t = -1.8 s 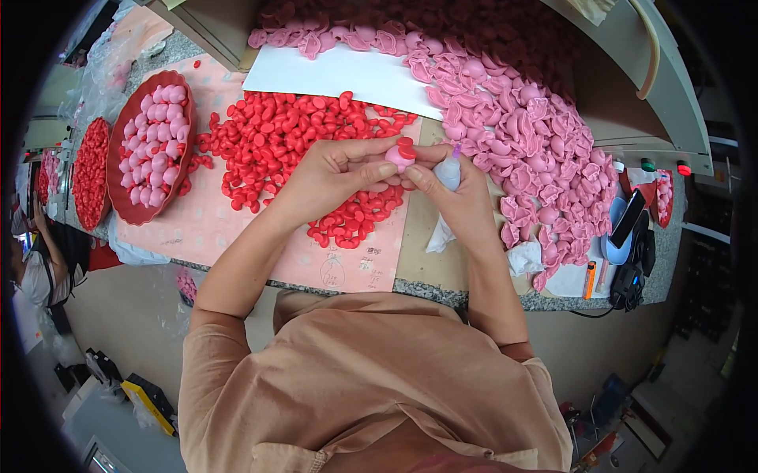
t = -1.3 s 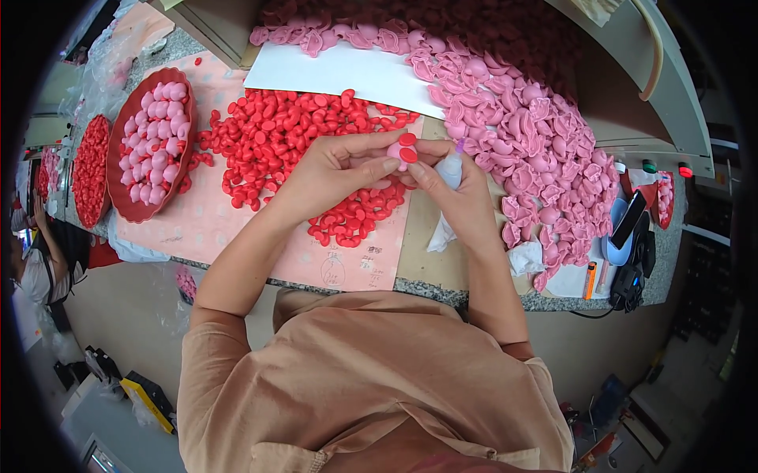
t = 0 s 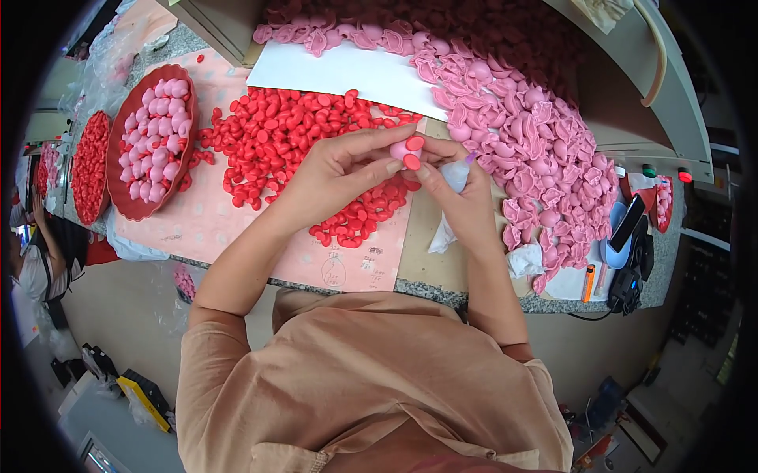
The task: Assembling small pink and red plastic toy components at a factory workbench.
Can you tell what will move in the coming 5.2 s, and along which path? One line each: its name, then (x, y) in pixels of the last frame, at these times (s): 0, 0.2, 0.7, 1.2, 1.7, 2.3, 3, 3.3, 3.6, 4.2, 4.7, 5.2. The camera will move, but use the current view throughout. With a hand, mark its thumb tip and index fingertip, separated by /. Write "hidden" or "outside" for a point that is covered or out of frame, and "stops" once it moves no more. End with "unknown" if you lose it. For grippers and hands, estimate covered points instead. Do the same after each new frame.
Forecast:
left hand: (394, 170)/(410, 129) (391, 168)/(409, 128) (390, 164)/(397, 121) (392, 171)/(393, 104) (393, 165)/(403, 130) (391, 165)/(402, 139) unknown

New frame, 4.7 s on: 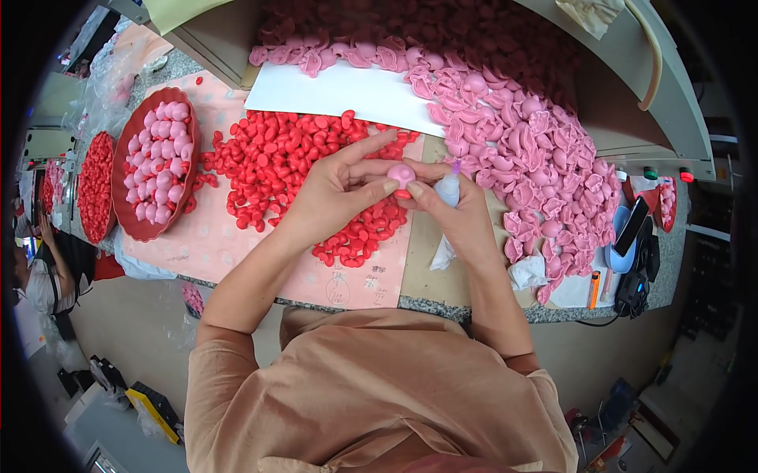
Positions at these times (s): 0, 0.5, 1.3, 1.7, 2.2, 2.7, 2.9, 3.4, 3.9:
pink toy body with red feet: (402, 179) (400, 178) (379, 150) (402, 175) (398, 175) (408, 174) (409, 176) (414, 176) (414, 188)
small glue bottle with purple nozzle: (448, 188) (448, 188) (485, 243) (501, 206) (450, 184) (495, 199) (477, 183) (464, 181) (463, 187)
crumpled white tissue: (443, 253) (443, 253) (443, 253) (442, 191) (405, 186) (416, 259) stops
left hand: (391, 184)/(390, 138) (391, 184)/(392, 137) (364, 157)/(382, 127) (385, 172)/(407, 152) (387, 174)/(404, 158) (389, 170)/(408, 148) (392, 174)/(410, 156) (400, 180)/(410, 164) (403, 191)/(409, 176)
right hand: (416, 184)/(406, 167) (415, 184)/(406, 167) (465, 237)/(466, 216) (460, 190)/(463, 182) (415, 176)/(411, 164) (458, 199)/(453, 194) (442, 182)/(434, 166) (427, 182)/(421, 160) (428, 193)/(419, 173)

